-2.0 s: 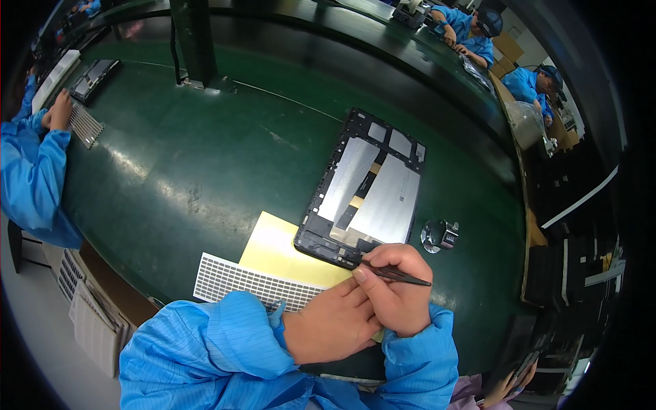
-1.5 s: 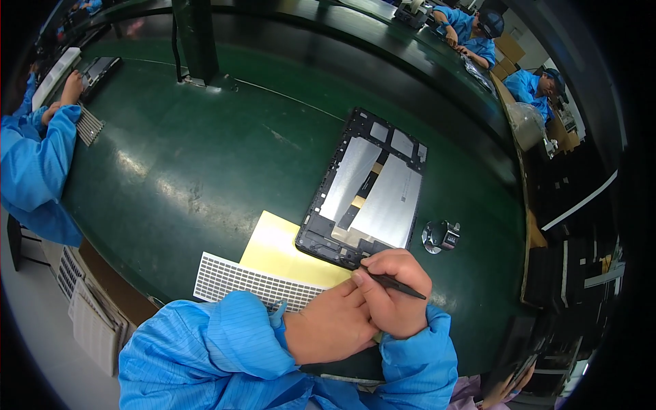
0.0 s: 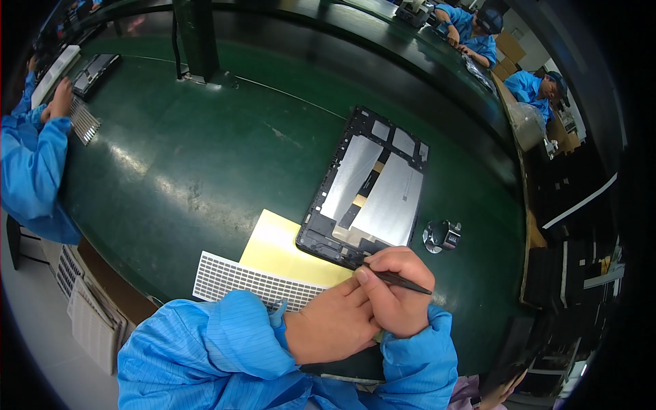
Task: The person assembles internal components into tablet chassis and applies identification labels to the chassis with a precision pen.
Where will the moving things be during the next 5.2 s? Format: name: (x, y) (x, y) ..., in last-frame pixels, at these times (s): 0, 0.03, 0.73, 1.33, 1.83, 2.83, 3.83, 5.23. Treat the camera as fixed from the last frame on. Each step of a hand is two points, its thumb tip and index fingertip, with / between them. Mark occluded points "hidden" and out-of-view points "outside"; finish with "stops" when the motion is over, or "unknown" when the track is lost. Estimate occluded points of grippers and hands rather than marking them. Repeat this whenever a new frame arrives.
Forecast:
black precision tweezers: (397, 280) (396, 280) (395, 280) (394, 281) (414, 276) (431, 293) (413, 263) (415, 273)

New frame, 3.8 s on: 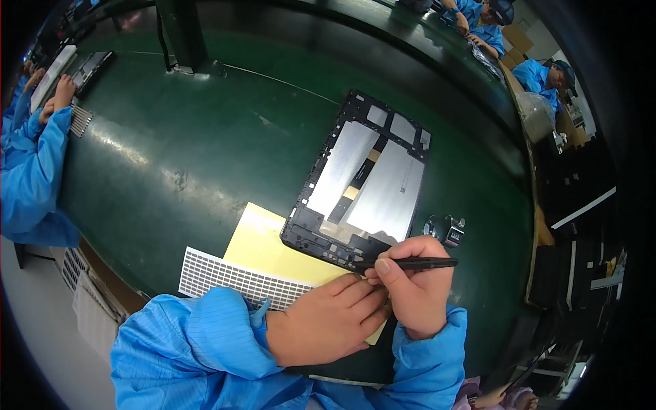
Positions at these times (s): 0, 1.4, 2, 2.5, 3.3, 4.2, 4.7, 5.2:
black precision tweezers: (410, 263) (412, 274) (410, 277) (413, 274) (411, 276) (409, 284) (418, 268) (417, 258)
right hand: (378, 264)/(390, 256) (375, 273)/(389, 265) (374, 274)/(386, 269) (381, 271)/(394, 265) (378, 276)/(391, 268) (373, 274)/(384, 271) (379, 268)/(393, 260) (387, 254)/(400, 246)

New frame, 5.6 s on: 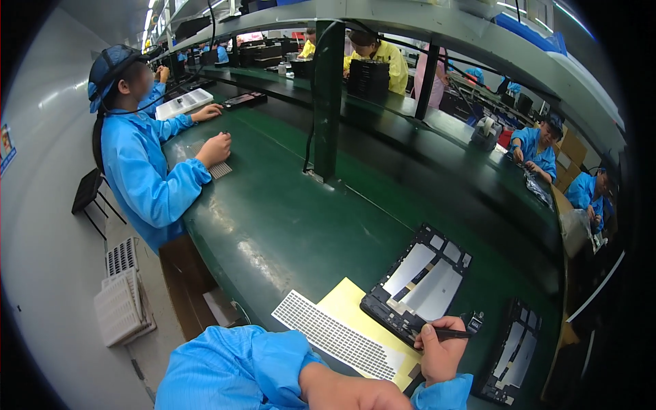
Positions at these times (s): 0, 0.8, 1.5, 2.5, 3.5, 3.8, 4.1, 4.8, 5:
black precision tweezers: (445, 333) (461, 333) (456, 328) (519, 387) outside outside (438, 354) (452, 376) (451, 369)
black tablet chassis with silver panel: (420, 282) (420, 282) (415, 285) (251, 142) stops
black tablet chassis with silver panel: (514, 353) (514, 353) (514, 353) (514, 353) (478, 397) (502, 336) (427, 281) (417, 281) (417, 281)
left hand: outside (370, 389)/(374, 377) (411, 289)/(402, 283) (231, 218)/(226, 211) outside/(452, 395) (443, 357)/(455, 324) (384, 287)/(391, 275) (361, 373)/(384, 352) (361, 374)/(385, 355)
right hand: (424, 325)/(435, 323) (456, 318)/(458, 311) (452, 318)/(453, 311) (515, 379)/(525, 373) outside outside (423, 339)/(443, 332) (447, 369)/(444, 359) (429, 365)/(439, 359)

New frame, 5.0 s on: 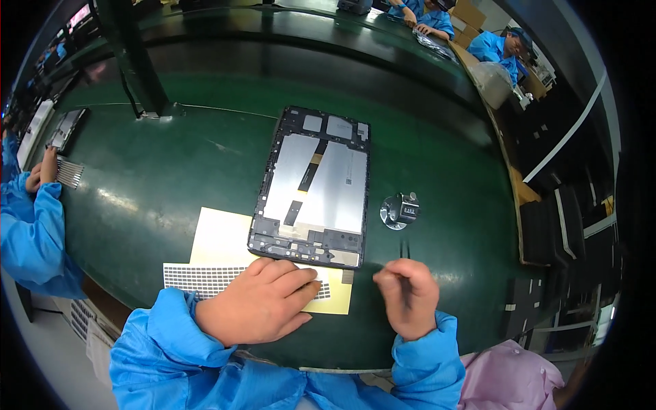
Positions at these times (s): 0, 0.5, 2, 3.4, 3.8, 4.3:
black precision tweezers: (405, 275) (381, 258) (396, 280) (389, 256) (353, 234) (349, 235)
left hand: (304, 319)/(317, 288) (305, 326)/(320, 303) (329, 325)/(342, 299) stops
right hand: (375, 280)/(385, 267) (353, 262)/(365, 252) (367, 286)/(376, 277) (358, 261)/(368, 249) (316, 246)/(326, 234) (315, 244)/(324, 234)

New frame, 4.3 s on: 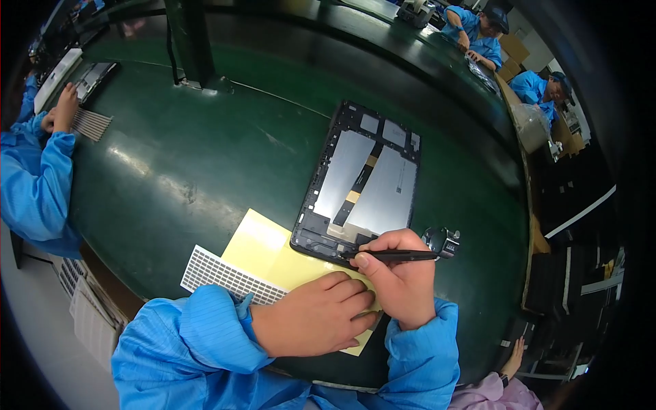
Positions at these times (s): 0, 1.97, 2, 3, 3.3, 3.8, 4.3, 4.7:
black precision tweezers: (395, 255) (414, 261) (414, 262) (387, 341) (400, 333) (420, 274) (403, 272) (398, 276)
left hand: (352, 340)/(372, 314) (354, 343)/(377, 316) (353, 343)/(377, 316) (342, 321)/(358, 304) (342, 319)/(358, 304) (346, 320)/(353, 308) (346, 321)/(354, 308) (345, 318)/(358, 305)
right hand: (358, 258)/(370, 249) (379, 265)/(392, 255) (378, 266)/(391, 256) (359, 342)/(371, 332) (374, 338)/(389, 328) (386, 275)/(402, 265) (367, 270)/(379, 261) (364, 273)/(374, 265)

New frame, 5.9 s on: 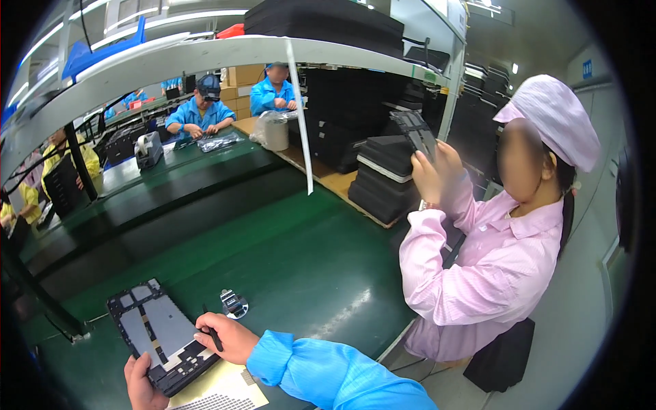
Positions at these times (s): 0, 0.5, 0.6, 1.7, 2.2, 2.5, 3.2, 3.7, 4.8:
black precision tweezers: (212, 331) (210, 340) (208, 342) (230, 348) (236, 345) (237, 344) (232, 338) (231, 336) (238, 341)
black tablet chassis with silver panel: (162, 334) (113, 404) (108, 408) hidden hidden hidden hidden hidden hidden
left hand: (141, 354)/(146, 352) outside outside (200, 401)/(185, 381) (195, 401)/(181, 382) (198, 396)/(185, 381) (199, 391)/(188, 374) stops
right hand: (197, 338)/(198, 329) (197, 349)/(198, 339) (198, 351)/(197, 341) (223, 363)/(214, 349) (232, 367)/(220, 352) (234, 365)/(222, 350) (232, 356)/(220, 341) (235, 357)/(221, 342) (240, 356)/(224, 343)

